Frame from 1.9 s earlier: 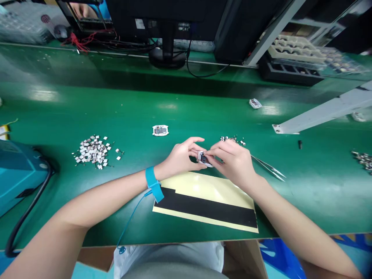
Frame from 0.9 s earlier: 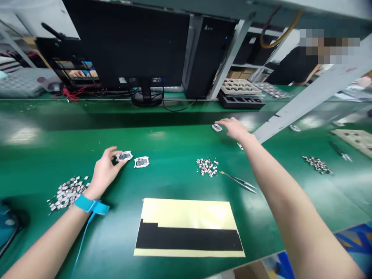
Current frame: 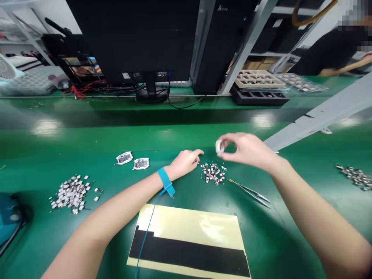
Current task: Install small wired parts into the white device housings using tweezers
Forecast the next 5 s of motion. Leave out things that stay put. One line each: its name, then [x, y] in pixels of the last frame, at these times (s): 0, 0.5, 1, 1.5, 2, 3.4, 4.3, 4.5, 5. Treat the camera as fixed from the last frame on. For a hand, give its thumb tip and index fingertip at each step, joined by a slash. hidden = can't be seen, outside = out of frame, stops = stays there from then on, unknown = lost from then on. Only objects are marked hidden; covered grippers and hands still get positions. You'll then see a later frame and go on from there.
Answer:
white device housing with circuit board: [220, 146] [184, 192] [184, 191] [187, 192] stops
thin black pry stick: hidden hidden hidden hidden hidden hidden [203, 189] [206, 188] [195, 192]
left hand: [195, 161]/[203, 155] [171, 180]/[178, 173] [171, 195]/[178, 194] [183, 194]/[185, 194] [184, 194]/[184, 195] [185, 194]/[184, 196] [183, 194]/[184, 195] stops
right hand: [219, 153]/[218, 144] [185, 194]/[182, 188] [195, 188]/[195, 188] [186, 198]/[184, 184] [187, 197]/[185, 182] [187, 197]/[186, 185] [195, 195]/[191, 186] [202, 190]/[196, 190] [192, 198]/[197, 196]

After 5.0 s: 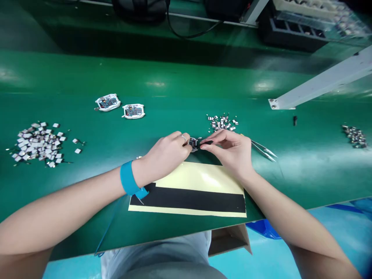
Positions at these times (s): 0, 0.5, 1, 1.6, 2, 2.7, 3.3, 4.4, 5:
white device housing with circuit board: [194, 144] [192, 143] [188, 137] [187, 140] [189, 140] [193, 143] stops
thin black pry stick: [206, 143] [204, 144] [202, 139] [215, 135] [199, 144] [205, 147] hidden hidden hidden
left hand: [186, 147]/[185, 150] [184, 148]/[184, 151] [183, 144]/[186, 146] [182, 142]/[189, 138] [185, 145]/[188, 146] [191, 146]/[190, 149] stops
right hand: [201, 149]/[208, 146] [199, 149]/[205, 151] [210, 146]/[204, 154] [210, 138]/[205, 127] [190, 150]/[184, 128] [188, 154]/[192, 139] stops

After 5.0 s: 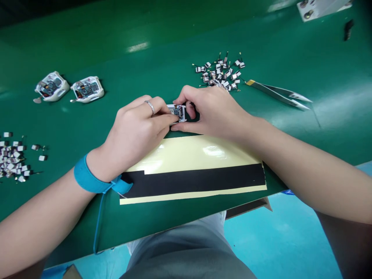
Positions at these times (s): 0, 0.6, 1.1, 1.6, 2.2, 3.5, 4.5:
thin black pry stick: hidden hidden hidden [202, 98] [217, 91] [187, 110] [184, 100]
right hand: [173, 129]/[178, 109] [175, 129]/[177, 109] [176, 130]/[179, 110] [203, 89]/[190, 99] [207, 105]/[215, 98] [179, 119]/[189, 116] [181, 103]/[199, 108]

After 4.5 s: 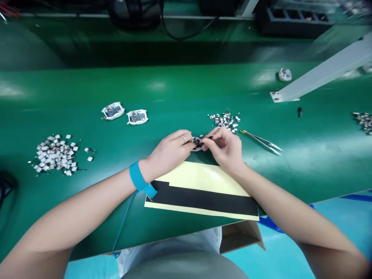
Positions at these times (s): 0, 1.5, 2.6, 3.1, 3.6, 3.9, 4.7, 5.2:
white device housing with circuit board: [196, 143] [196, 148] [198, 149] [194, 147] [195, 148] [192, 146] [153, 131] [153, 131]
white device housing with circuit board: [285, 74] [285, 74] [285, 74] [285, 74] [285, 74] [285, 74] [261, 72] [259, 69]
left hand: [192, 147]/[193, 148] [198, 158]/[205, 124] [200, 160]/[199, 129] [199, 159]/[195, 134] [199, 159]/[198, 133] [198, 158]/[195, 132] [213, 117]/[211, 119] [206, 114]/[208, 116]
right hand: [206, 139]/[217, 144] [208, 144]/[203, 146] [204, 143]/[198, 146] [198, 144]/[199, 144] [198, 144]/[201, 147] [195, 142]/[195, 145] [268, 67]/[251, 72] [258, 80]/[263, 72]

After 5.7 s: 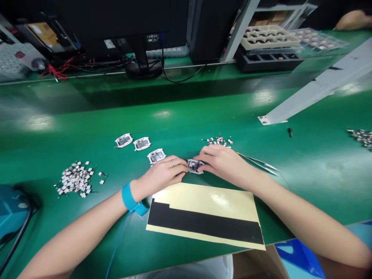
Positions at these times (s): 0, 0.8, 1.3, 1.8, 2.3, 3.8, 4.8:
thin black pry stick: hidden hidden hidden hidden hidden [210, 158] [204, 168]
left hand: [185, 172]/[188, 171] [192, 169]/[194, 170] [194, 169]/[193, 171] [195, 169]/[192, 171] [193, 169]/[192, 171] [195, 169]/[193, 170] [189, 170]/[191, 170]
right hand: [197, 169]/[195, 163] [198, 177]/[197, 161] [195, 173]/[193, 160] [195, 173]/[194, 161] [196, 173]/[194, 162] [212, 158]/[205, 161] [202, 169]/[202, 172]

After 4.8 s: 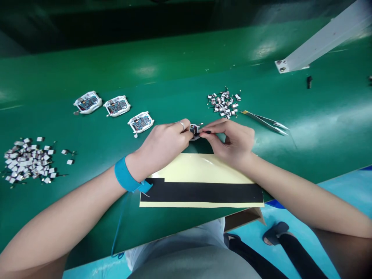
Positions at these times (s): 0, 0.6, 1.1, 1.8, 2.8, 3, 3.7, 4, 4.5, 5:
thin black pry stick: [207, 132] [205, 132] [239, 110] [236, 111] [231, 114] [230, 114] [209, 132] [207, 133] [203, 132] [207, 121]
right hand: [203, 134]/[205, 137] [200, 133]/[205, 138] [245, 103]/[250, 109] [240, 105]/[249, 114] [234, 108]/[243, 116] [233, 110]/[242, 117] [205, 134]/[210, 136] [202, 134]/[208, 138] [198, 132]/[203, 138] [209, 118]/[216, 120]

